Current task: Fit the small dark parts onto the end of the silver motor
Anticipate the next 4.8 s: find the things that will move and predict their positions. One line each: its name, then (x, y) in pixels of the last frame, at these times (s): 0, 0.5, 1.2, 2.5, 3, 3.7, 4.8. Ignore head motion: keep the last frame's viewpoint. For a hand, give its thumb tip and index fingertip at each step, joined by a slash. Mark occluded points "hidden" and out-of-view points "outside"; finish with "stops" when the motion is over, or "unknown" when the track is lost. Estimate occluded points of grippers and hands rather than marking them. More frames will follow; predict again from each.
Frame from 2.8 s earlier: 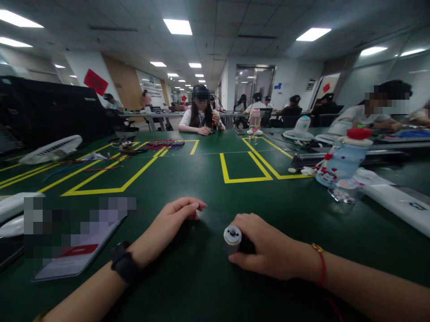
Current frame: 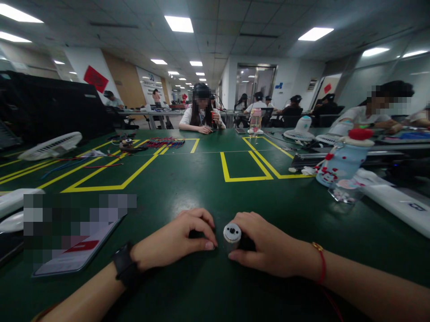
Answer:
small dark metal ring: (215, 247) (213, 250) (213, 249) (215, 235) (231, 224) (231, 229) (231, 230)
left hand: (217, 245)/(219, 249) (214, 244)/(218, 244) (213, 256)/(215, 249) (215, 237)/(216, 236) (225, 224)/(237, 222) (217, 228)/(234, 223) (215, 229)/(233, 230)

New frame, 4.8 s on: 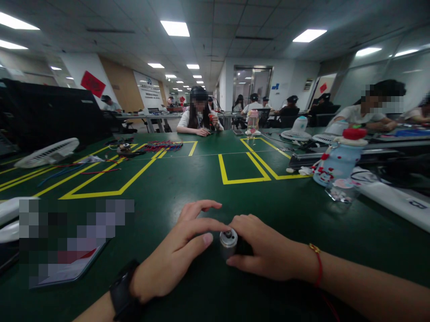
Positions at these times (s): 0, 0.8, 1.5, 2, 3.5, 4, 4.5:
small dark metal ring: (228, 233) (228, 234) (228, 234) (228, 231) (206, 251) stops
left hand: (212, 233)/(230, 233) (209, 225)/(225, 228) (222, 231)/(234, 229) (226, 227)/(230, 231) (200, 232)/(206, 233) (200, 262)/(204, 245) (205, 265)/(210, 247)

